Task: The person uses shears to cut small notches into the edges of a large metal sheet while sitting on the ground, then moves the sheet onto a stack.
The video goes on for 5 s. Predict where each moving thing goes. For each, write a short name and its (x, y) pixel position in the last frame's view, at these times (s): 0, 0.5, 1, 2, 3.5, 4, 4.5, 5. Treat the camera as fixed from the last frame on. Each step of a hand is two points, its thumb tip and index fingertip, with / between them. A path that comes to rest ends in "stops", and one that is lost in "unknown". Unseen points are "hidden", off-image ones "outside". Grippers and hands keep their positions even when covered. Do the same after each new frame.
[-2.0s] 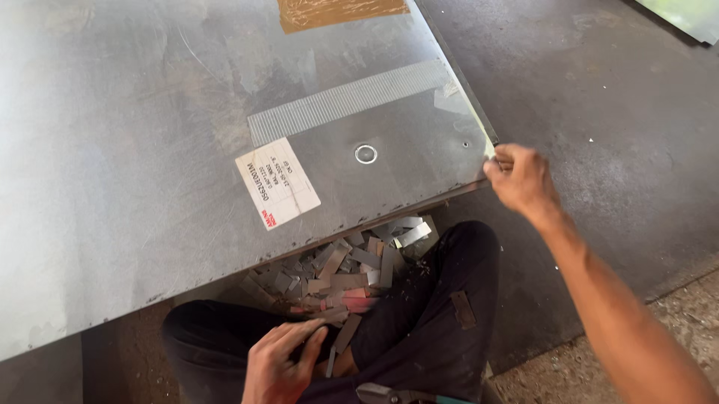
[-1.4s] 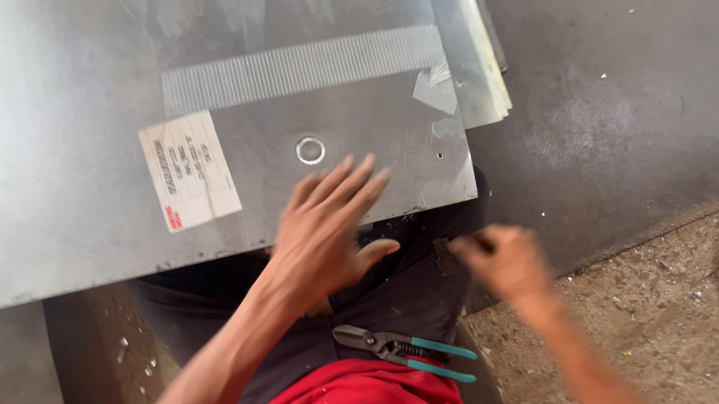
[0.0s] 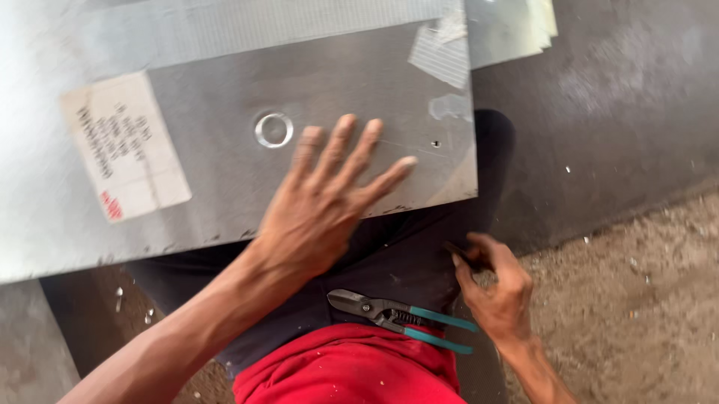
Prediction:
large metal sheet: (230, 118) (249, 131) (257, 132) (235, 157) (180, 241) (196, 201) (277, 187) (282, 191)
teal-handled shears: (393, 318) (393, 318) (393, 318) (403, 307) (284, 303) (439, 252) (430, 272) (426, 276)
small dark notched metal template: (461, 252) (469, 230) (498, 207) (455, 221) stops
left hand: (340, 198)/(403, 153) (344, 206)/(405, 161) (350, 210)/(409, 160) (385, 196)/(390, 208) (195, 350)/(210, 357) (321, 259)/(328, 258) (381, 230)/(393, 233) (377, 243)/(380, 243)
right hand: (458, 256)/(470, 235) (452, 209)/(465, 198) (509, 211)/(495, 190) (455, 344)/(454, 299) (378, 303)/(377, 296) (458, 325)/(445, 309) (428, 349)/(401, 296) (413, 332)/(400, 320)

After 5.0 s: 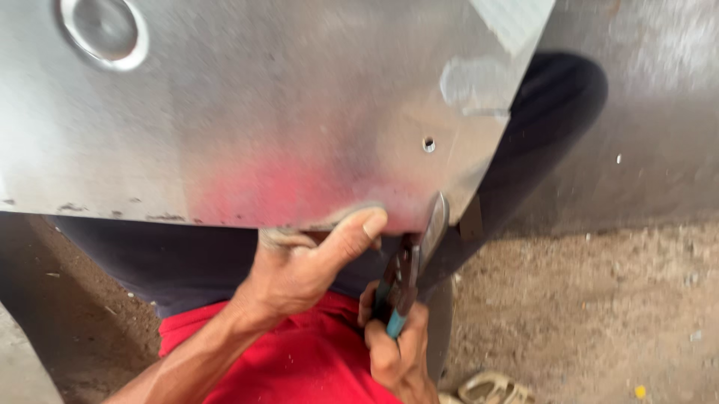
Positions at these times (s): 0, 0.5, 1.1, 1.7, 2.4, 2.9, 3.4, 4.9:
large metal sheet: (258, 112) (234, 98) (187, 68) (172, 29) outside (354, 13) (154, 106) outside
teal-handled shears: (411, 264) (412, 242) (432, 207) (460, 264) (444, 234) (465, 232) (487, 295) (328, 254)
left hand: (372, 223)/(375, 222) (357, 236)/(361, 235) (353, 231)/(359, 219) (455, 144)/(445, 119) (486, 179)/(489, 174) (514, 186)/(515, 185) (204, 238)/(217, 243) (99, 322)/(54, 265)
right hand: (377, 323)/(366, 302) (374, 303)/(365, 285) (411, 273)/(416, 257) (425, 316)/(418, 310) (393, 308)/(377, 275) (414, 295)/(401, 282) (502, 338)/(483, 313) (369, 293)/(367, 278)

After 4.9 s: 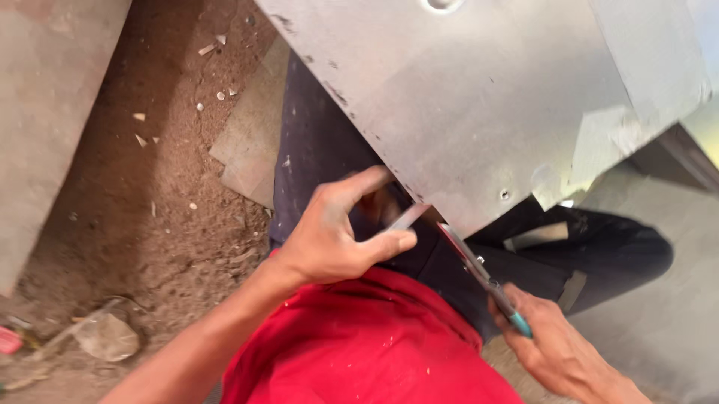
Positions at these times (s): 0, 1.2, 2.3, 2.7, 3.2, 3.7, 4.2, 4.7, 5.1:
large metal sheet: (489, 90) (541, 127) (553, 122) (596, 132) (610, 149) (560, 125) (543, 59) outside (302, 12)
teal-handled shears: (483, 276) (543, 316) (534, 306) (576, 312) (569, 299) (493, 325) (513, 314) (510, 262) (508, 216)
left hand: (401, 239)/(400, 178) (526, 250)/(527, 238) (566, 206)/(565, 222) (603, 227)/(603, 225) (640, 270)/(638, 260) (658, 268)/(637, 260) (527, 237)/(552, 178) outside (432, 85)/(436, 90)
right hand: (504, 322)/(501, 310) (510, 359)/(496, 345) (543, 376)/(533, 361) (570, 364)/(558, 350) (521, 337)/(513, 319) (466, 367)/(472, 360) (484, 349)/(481, 329) (601, 230)/(606, 202) (486, 276)/(475, 259)

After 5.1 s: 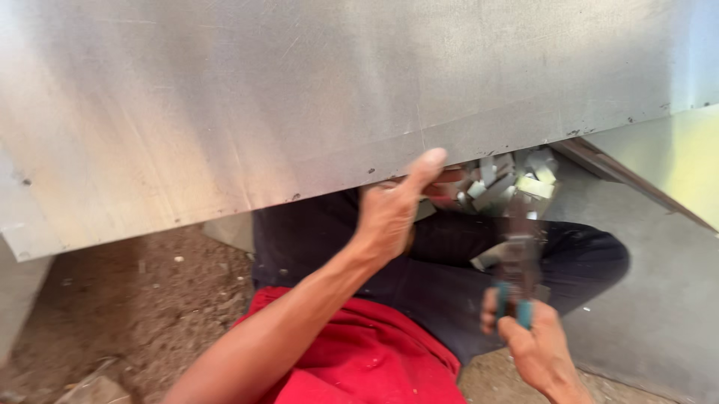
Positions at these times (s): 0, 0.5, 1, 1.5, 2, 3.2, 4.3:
large metal sheet: (315, 99) (361, 95) (378, 98) (362, 126) (334, 86) (322, 134) (463, 69)
teal-handled shears: (518, 260) (528, 229) (550, 228) (507, 246) (514, 286) hidden (459, 353)
left hand: (436, 158)/(440, 156) (445, 178)/(456, 177) (465, 182)/(467, 175) (497, 217)/(502, 202) (517, 172)/(512, 164) (82, 289)/(86, 253) (500, 239)/(490, 219)
right hand: (500, 321)/(488, 303) (559, 302)/(536, 274) (588, 313)/(548, 276) (460, 313)/(452, 297) (516, 346)/(536, 318) (489, 268)/(484, 293) (649, 232)/(627, 222)

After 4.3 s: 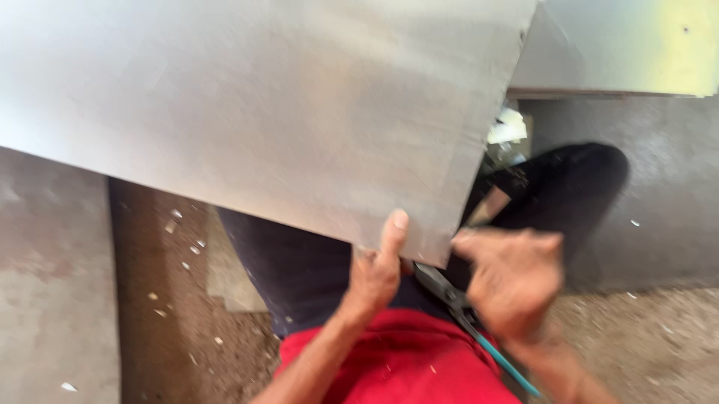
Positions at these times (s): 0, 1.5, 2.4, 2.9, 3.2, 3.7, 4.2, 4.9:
large metal sheet: (281, 107) (277, 108) (389, 100) (404, 107) (424, 111) (455, 125) (436, 129) (260, 142)
teal-handled shears: (461, 314) (461, 314) (461, 314) (486, 323) (548, 324) (535, 265) (538, 257) (425, 260)
small dark notched metal template: hidden (525, 268) (530, 244) (532, 232) stops
left hand: (397, 213)/(392, 198) (350, 217)/(365, 223) (454, 194)/(444, 201) (465, 207)/(470, 210) (511, 185)/(507, 183) (544, 200)/(547, 208) (537, 196)/(540, 203) (280, 250)/(288, 239)
right hand: (497, 139)/(479, 141) (518, 267)/(531, 260) (527, 235)/(533, 227) (531, 377)/(537, 339) (530, 354)/(517, 338) (536, 330)/(506, 292) (527, 319)/(513, 313) (472, 316)/(433, 282)

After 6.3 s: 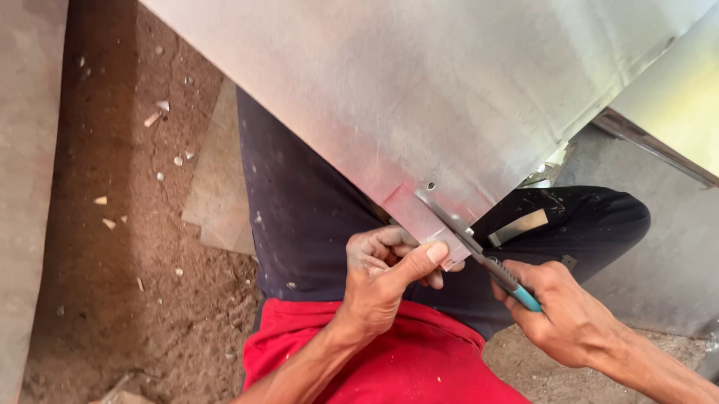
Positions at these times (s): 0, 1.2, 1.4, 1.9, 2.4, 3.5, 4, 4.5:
large metal sheet: (433, 90) (381, 91) (385, 90) (271, 131) (246, 141) (484, 148) (441, 137) (318, 118)
teal-handled shears: (477, 249) (501, 300) (470, 286) (434, 223) (417, 211) (516, 298) (510, 272) (456, 290)
left hand: (437, 249)/(443, 250) (415, 268)/(401, 226) (420, 223)/(401, 249) (272, 265)/(282, 236) (245, 274)/(248, 244) (553, 244)/(546, 240) (526, 239)/(525, 232) (337, 237)/(314, 214)
right hand: (505, 299)/(508, 296) (501, 346)/(494, 334) (488, 325)/(477, 326) (494, 275)/(454, 242) (485, 231)/(479, 227) (504, 353)/(490, 303) (483, 322)/(471, 306) (483, 322)/(475, 308)

